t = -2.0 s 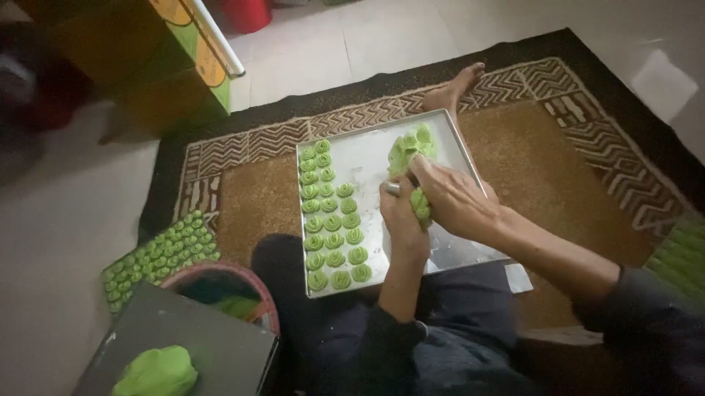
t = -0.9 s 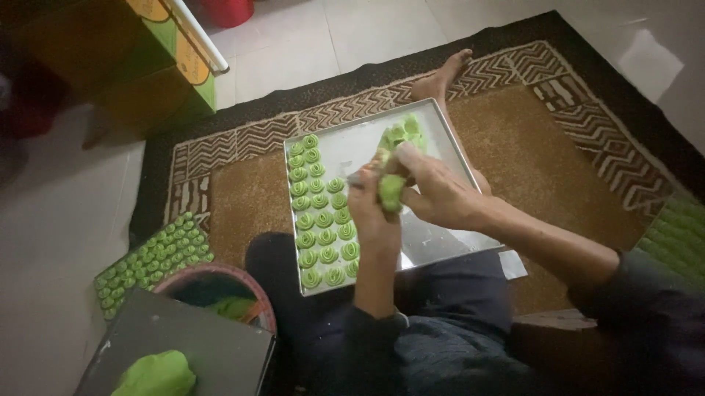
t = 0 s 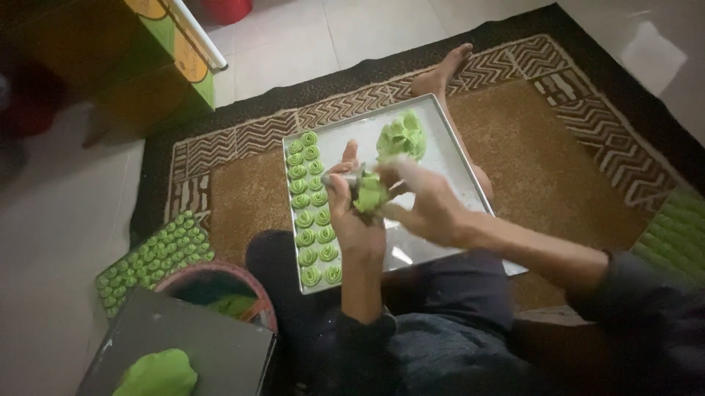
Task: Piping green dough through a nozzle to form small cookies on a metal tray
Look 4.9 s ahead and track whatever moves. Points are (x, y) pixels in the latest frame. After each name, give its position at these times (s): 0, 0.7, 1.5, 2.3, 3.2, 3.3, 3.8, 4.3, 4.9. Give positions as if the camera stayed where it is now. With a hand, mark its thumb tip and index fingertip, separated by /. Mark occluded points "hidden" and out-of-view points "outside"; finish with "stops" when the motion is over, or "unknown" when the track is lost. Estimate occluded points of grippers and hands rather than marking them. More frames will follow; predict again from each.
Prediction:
metal piping nozzle: (342, 181) (328, 210) (411, 279) (419, 281) (416, 281) (415, 282) (410, 279) (412, 282) (399, 290)
small lump of green dough: (370, 192) (379, 172) (386, 215) (403, 216) (409, 197) (402, 201) (403, 237) (441, 226) (390, 232)
left hand: (328, 178)/(346, 172) (294, 203)/(310, 186) (410, 260)/(422, 253) (418, 262)/(428, 260) (415, 269)/(425, 261) (415, 269)/(425, 261) (410, 267)/(419, 261) (411, 270)/(422, 262) (400, 284)/(416, 272)
right hand: (376, 203)/(369, 164) (386, 167)/(372, 154) (390, 213)/(390, 209) (415, 219)/(402, 206) (408, 192)/(397, 187) (412, 199)/(388, 199) (416, 247)/(395, 237) (456, 223)/(435, 213) (390, 230)/(375, 218)

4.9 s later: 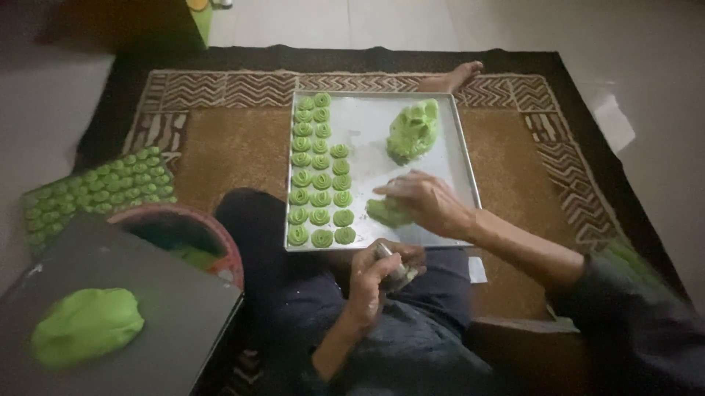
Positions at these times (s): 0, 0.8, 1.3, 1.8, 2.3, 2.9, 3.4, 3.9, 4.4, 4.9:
metal piping nozzle: (392, 266) (395, 118) (390, 137) (402, 133) (390, 136) (398, 137) (402, 143) (404, 147) (454, 122) (466, 141)
small lump of green dough: (389, 211) (407, 137) (411, 153) (417, 174) (415, 166) (426, 159) (428, 163) (428, 165) (481, 135) (503, 143)
green swirl cookie: hidden hidden hidden hidden hidden hidden (393, 131) (392, 140) (427, 119) (444, 147)
left hand: (395, 261)/(412, 253) (365, 105)/(391, 96) (389, 124)/(401, 120) (414, 131)/(414, 114) (396, 129)/(403, 123) (408, 130)/(415, 125) (415, 139)/(424, 136) (418, 144)/(424, 141) (440, 146)/(447, 144) (436, 136)/(440, 128)
right hand: (390, 209)/(378, 194) (422, 145)/(422, 124) (426, 150)/(423, 146) (430, 173)/(419, 133) (437, 167)/(408, 135) (425, 146)/(416, 137) (417, 153)/(420, 142) (417, 154)/(427, 149) (457, 117)/(461, 111) (477, 147)/(467, 131)

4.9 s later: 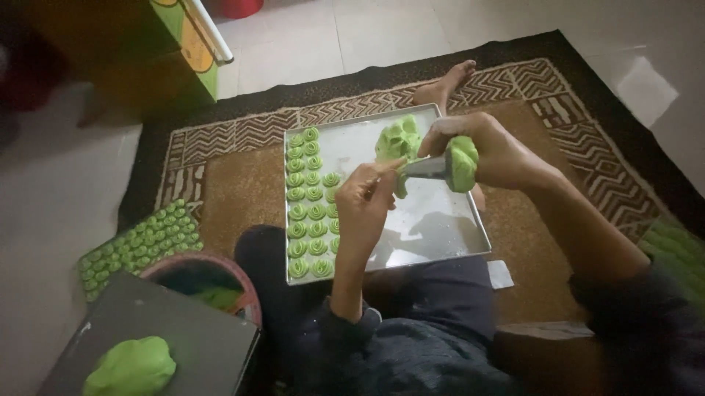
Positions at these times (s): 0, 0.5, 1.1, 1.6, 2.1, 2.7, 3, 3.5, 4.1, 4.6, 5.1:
metal piping nozzle: (427, 167) (411, 180) (399, 212) (412, 188) (412, 192) (410, 197) (408, 195) (412, 155) (384, 171) (371, 171) (361, 176)
small lump of green dough: (463, 163) (443, 180) (426, 208) (444, 186) (442, 190) (439, 195) (437, 193) (441, 165) (413, 191) (402, 188) (372, 191)
green swirl cookie: (399, 181) (368, 163) (379, 178) (329, 145) (334, 166) stops
left hand: (396, 170)/(400, 161) (344, 164)/(349, 161) (364, 174)/(366, 168) (331, 145)/(328, 141) (331, 163)/(331, 160) (316, 164)/(331, 148) (319, 164)/(337, 146) (380, 139)/(390, 121) (397, 160)/(398, 156) (365, 151)/(375, 152) (333, 166)/(353, 161)
right hand: (439, 171)/(426, 158) (445, 186)/(399, 148) (411, 198)/(383, 166) (424, 186)/(403, 155) (409, 195)/(430, 193) (408, 203)/(391, 157) (409, 200)/(392, 157) (425, 154)/(428, 142) (414, 182)/(408, 164) (410, 196)/(387, 158) (373, 213)/(361, 195)

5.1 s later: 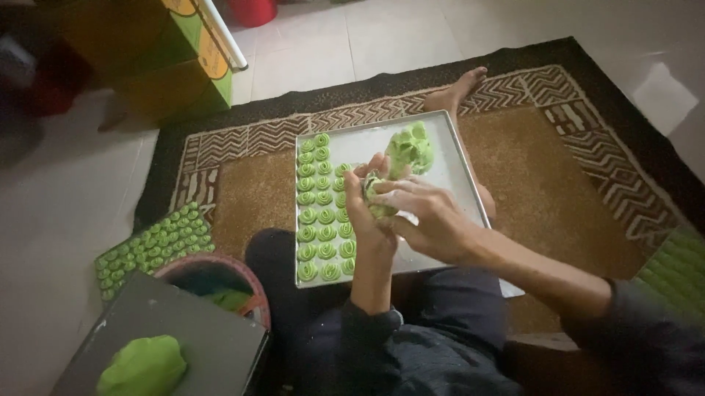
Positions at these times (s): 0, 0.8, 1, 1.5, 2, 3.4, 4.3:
metal piping nozzle: (370, 184) (373, 174) (370, 172) (381, 175) (390, 177) (434, 178) (417, 211)
small lump of green dough: (381, 199) (401, 193) (398, 192) (408, 195) (413, 199) (463, 177) (446, 205)
green swirl cookie: hidden hidden hidden (379, 166) (383, 167) (428, 186) (391, 177)
left hand: (343, 174)/(362, 169) (380, 162)/(389, 155) (375, 163)/(387, 158) (392, 171)/(396, 159) (397, 176)/(404, 164) (408, 174)/(409, 168) (358, 172)/(366, 172)
right hand: (381, 220)/(369, 203) (415, 197)/(394, 173) (403, 210)/(388, 167) (413, 196)/(408, 183) (421, 201)/(416, 182) (451, 179)/(444, 170) (454, 196)/(395, 179)

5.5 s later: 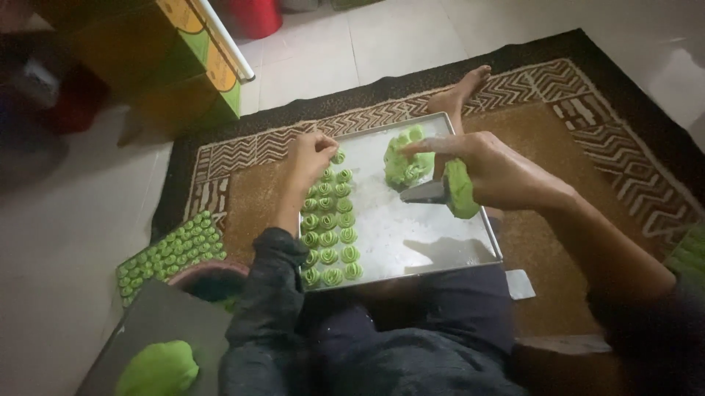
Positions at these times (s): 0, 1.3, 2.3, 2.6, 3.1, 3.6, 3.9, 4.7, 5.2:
metal piping nozzle: (425, 194) (424, 200) (401, 173) (402, 177) (390, 178) (378, 181) (373, 185) (366, 181) (363, 182)
small lump of green dough: (460, 188) (457, 196) (432, 184) (431, 195) (424, 194) (408, 203) (403, 207) (394, 198) (392, 198)
left hand: (336, 152)/(338, 146) (329, 161)/(349, 138) (416, 166)/(419, 147) (414, 161)/(421, 155) (398, 161)/(404, 158) (387, 170)/(398, 163) (378, 175)/(394, 169) (362, 174)/(379, 169) (362, 177)/(377, 172)
right hand: (448, 191)/(399, 153) (444, 196)/(406, 165) (429, 173)/(433, 159) (429, 183)/(434, 165) (433, 193)/(420, 174) (424, 199)/(404, 181) (433, 208)/(395, 188) (428, 173)/(407, 128) (428, 174)/(402, 125)

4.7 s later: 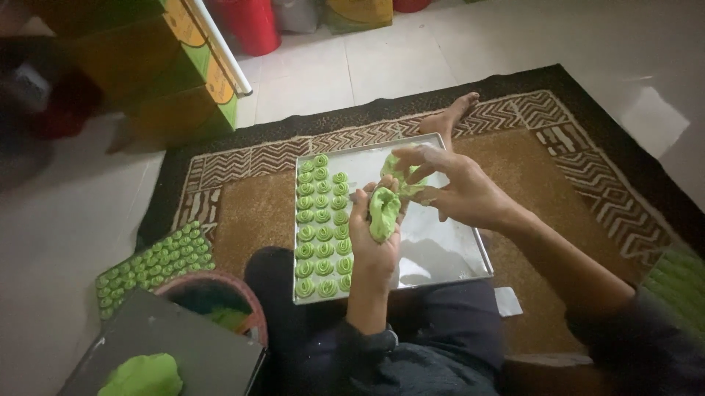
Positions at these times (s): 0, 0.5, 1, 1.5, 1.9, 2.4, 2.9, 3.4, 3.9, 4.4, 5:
metal piping nozzle: (357, 197) (354, 198) (352, 198) (351, 200) (351, 201) (351, 201) (346, 199) (360, 206) (360, 203) (370, 192) (365, 192)
left hand: (353, 190)/(369, 186) (353, 193)/(367, 189) (351, 194)/(365, 190) (352, 193)/(365, 189) (353, 195)/(366, 190) (352, 193)/(366, 189) (343, 194)/(358, 188) (346, 198)/(363, 194) (350, 193)/(368, 187) (379, 191)/(387, 176) (371, 190)/(381, 182)
right hand: (416, 191)/(397, 148) (416, 191)/(393, 146) (417, 192)/(394, 138) (418, 192)/(395, 138) (417, 193)/(398, 139) (417, 193)/(400, 151) (414, 193)/(398, 160) (379, 240)/(371, 234) (383, 218)/(371, 214) (398, 213)/(388, 202) (396, 226)/(388, 202)

